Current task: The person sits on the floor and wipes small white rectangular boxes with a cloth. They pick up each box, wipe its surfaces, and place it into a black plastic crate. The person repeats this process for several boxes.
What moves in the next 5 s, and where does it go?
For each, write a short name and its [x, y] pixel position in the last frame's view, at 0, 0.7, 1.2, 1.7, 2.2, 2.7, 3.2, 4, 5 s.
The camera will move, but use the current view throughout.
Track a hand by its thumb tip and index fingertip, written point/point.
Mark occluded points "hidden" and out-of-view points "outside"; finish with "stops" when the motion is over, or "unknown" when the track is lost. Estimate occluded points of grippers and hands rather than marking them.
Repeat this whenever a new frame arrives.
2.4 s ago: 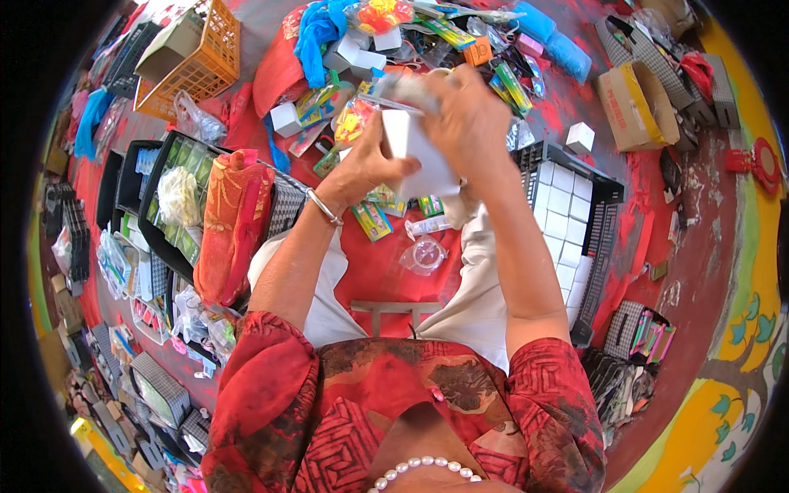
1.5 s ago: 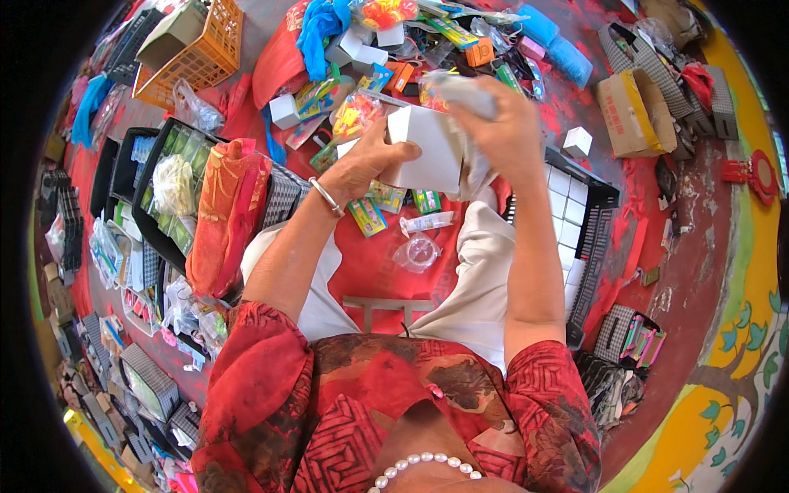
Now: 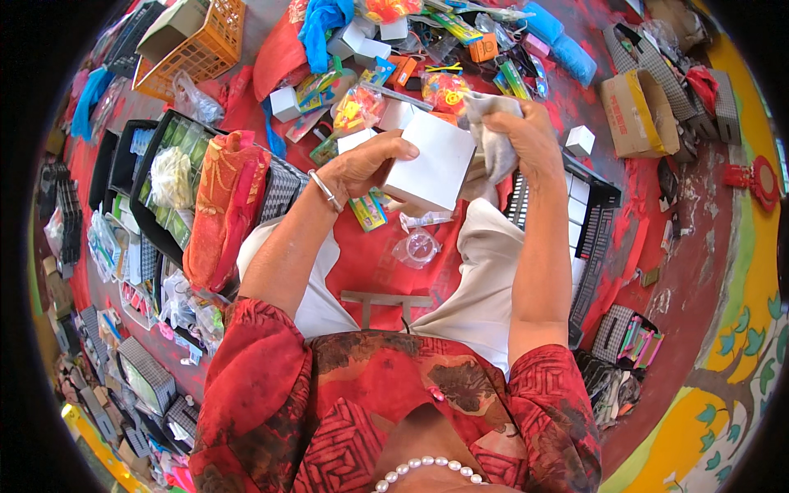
white cardboard box: [429, 160] [414, 146] [415, 134] [419, 139] [429, 167] [427, 127] [427, 127] [405, 93] [410, 117]
beige wiping cloth: [489, 145] [468, 168] [471, 156] [466, 170] [444, 98] [493, 132] [494, 139] [428, 182] [433, 184]
left hand: [414, 148]/[426, 143] [408, 139]/[409, 118] [402, 129]/[414, 117] [405, 135]/[415, 117] [425, 173]/[424, 134] [416, 166]/[402, 88] [416, 169]/[398, 94] [424, 138]/[366, 86] [379, 128]/[398, 94]
right hand: [488, 119]/[482, 112] [454, 142]/[456, 119] [451, 132]/[456, 104] [471, 125]/[461, 107] [448, 85]/[461, 77] [517, 77]/[514, 75] [510, 77]/[513, 84] [443, 136]/[431, 114] [436, 146]/[430, 112]

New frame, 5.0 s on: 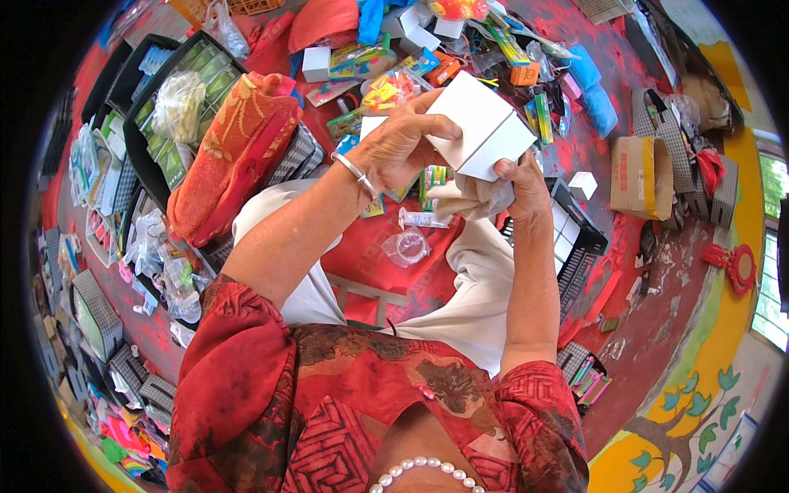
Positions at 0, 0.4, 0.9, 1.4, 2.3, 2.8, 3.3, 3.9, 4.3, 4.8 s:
white cardboard box: [478, 127] [481, 127] [481, 130] [481, 132] [473, 136] [496, 131] [493, 132] [487, 119] [478, 124] [462, 139]
beige wiping cloth: [475, 197] [466, 199] [480, 199] [469, 200] [468, 204] [488, 203] [487, 200] [499, 193] [496, 175] [527, 175]
left hand: [457, 130]/[474, 100] [452, 133]/[475, 99] [456, 133]/[472, 101] [449, 134]/[473, 99] [467, 118]/[458, 95] [441, 120]/[459, 87] [464, 142]/[474, 102] [490, 142]/[466, 77] [464, 92]/[471, 94] [484, 162]/[480, 126]
right hand: [498, 165]/[488, 127] [498, 165]/[492, 129] [498, 169]/[493, 131] [496, 168]/[493, 133] [473, 158]/[505, 130] [509, 145]/[505, 140] [500, 149]/[513, 138] [482, 157]/[542, 118] [476, 168]/[534, 115] [456, 134]/[465, 113]

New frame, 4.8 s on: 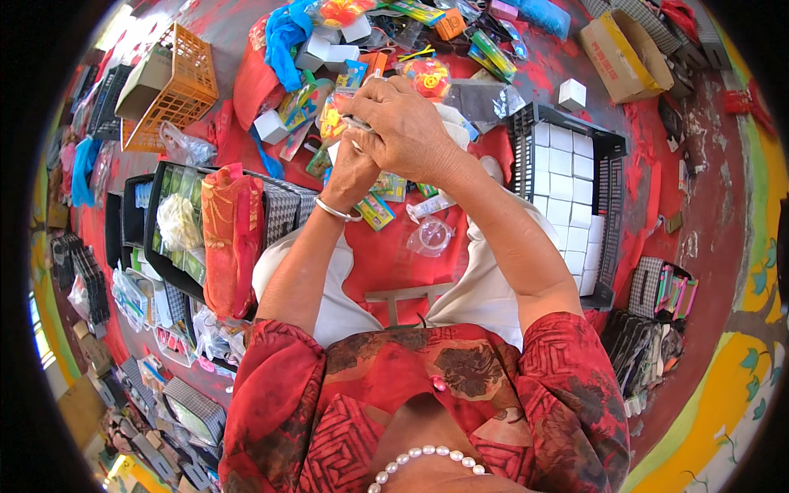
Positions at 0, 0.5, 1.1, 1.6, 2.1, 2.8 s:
white cardboard box: [376, 129] [391, 128] [368, 112] [376, 107] [357, 105] [322, 108]
beige wiping cloth: [446, 123] [419, 76] [433, 125] [436, 65] [434, 160] [374, 102]
left hand: [403, 137]/[389, 106] [349, 112]/[387, 105] [335, 112]/[383, 93] [337, 114]/[362, 100] [310, 106]/[367, 98] [296, 107]/[336, 89]
right hand: [355, 132]/[351, 111] [428, 45]/[428, 49] [421, 56]/[416, 65] [450, 48]/[438, 60] [417, 94]/[432, 93] [367, 137]/[371, 123]

